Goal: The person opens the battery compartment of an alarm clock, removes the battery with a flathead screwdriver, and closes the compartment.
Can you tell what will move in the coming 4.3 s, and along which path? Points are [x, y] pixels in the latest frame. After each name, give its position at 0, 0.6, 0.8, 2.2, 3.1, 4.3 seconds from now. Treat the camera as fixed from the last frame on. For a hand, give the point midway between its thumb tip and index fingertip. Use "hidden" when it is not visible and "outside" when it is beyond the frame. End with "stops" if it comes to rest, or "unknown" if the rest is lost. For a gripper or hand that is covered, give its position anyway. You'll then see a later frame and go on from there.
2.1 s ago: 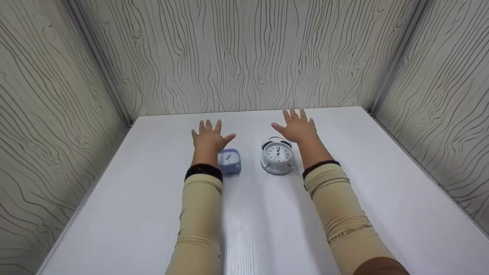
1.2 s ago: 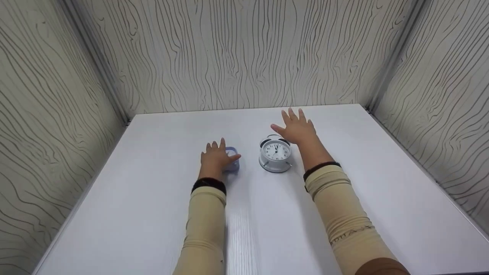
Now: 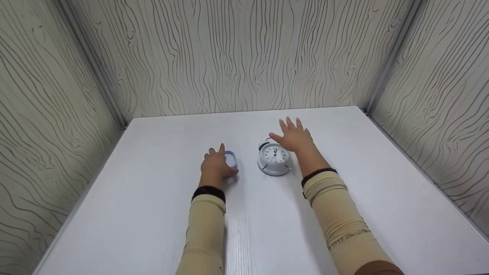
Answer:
small blue alarm clock: [230, 161] [229, 162] [229, 162] [239, 155] [246, 155] [240, 151]
left hand: [236, 164] [234, 164] [234, 163] [246, 161] [255, 161] [247, 150]

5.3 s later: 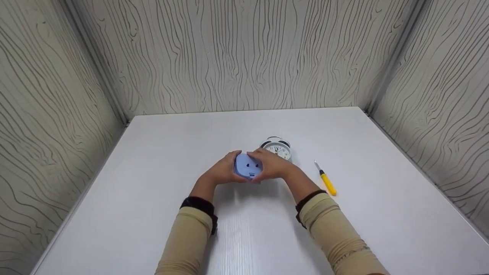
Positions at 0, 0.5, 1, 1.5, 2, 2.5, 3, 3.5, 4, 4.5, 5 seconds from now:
small blue alarm clock: [248, 167] [248, 177] stops
blue battery cover: [251, 173] [250, 183] [250, 185] [251, 184] [250, 184] [249, 185] [247, 184] stops
left hand: [251, 172] [251, 184] stops
right hand: [254, 174] [254, 183] [254, 185] [255, 185] [256, 186] [258, 191] stops

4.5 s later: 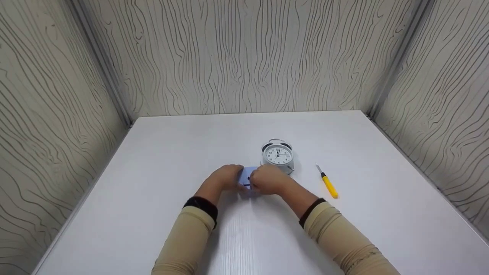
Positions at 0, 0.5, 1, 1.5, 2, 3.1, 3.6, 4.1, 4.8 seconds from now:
blue battery cover: [248, 183] [247, 182] [247, 179] [252, 174] [275, 171] [275, 188] [279, 187] stops
yellow-handled flathead screwdriver: [327, 182] [327, 182] [327, 182] [327, 182] [327, 182] [327, 182] hidden hidden [322, 172]
right hand: [261, 192] [259, 192] [258, 191] [263, 183] [282, 181] [287, 195] [290, 179] [320, 169] [333, 186]

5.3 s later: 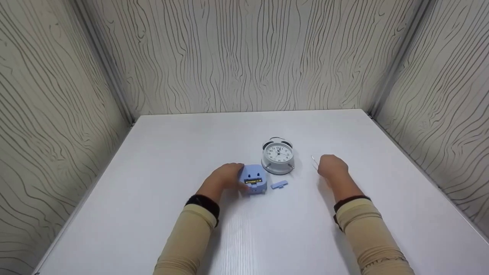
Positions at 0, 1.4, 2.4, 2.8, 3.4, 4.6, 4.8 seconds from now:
yellow-handled flathead screwdriver: [318, 165] [283, 158] [272, 172] stops
right hand: [328, 176] [287, 167] [280, 178] stops

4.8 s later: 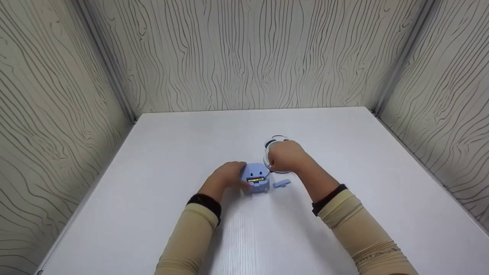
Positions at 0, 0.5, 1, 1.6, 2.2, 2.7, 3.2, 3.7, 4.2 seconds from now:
yellow-handled flathead screwdriver: [272, 169] [276, 170] [282, 172] [285, 174] [285, 176] [285, 178] [287, 177] [301, 161] [313, 160]
right hand: [281, 175] [282, 176] [287, 178] [290, 180] [291, 183] [291, 186] [292, 183] [303, 167] [317, 164]

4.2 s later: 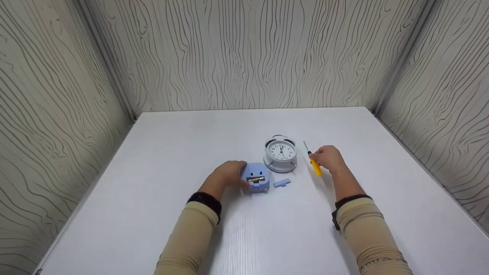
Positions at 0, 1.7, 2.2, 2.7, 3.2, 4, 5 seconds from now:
yellow-handled flathead screwdriver: [313, 160] [311, 176] stops
right hand: [317, 164] [315, 178] [315, 165] [290, 162] [274, 173] [268, 187] [269, 187]

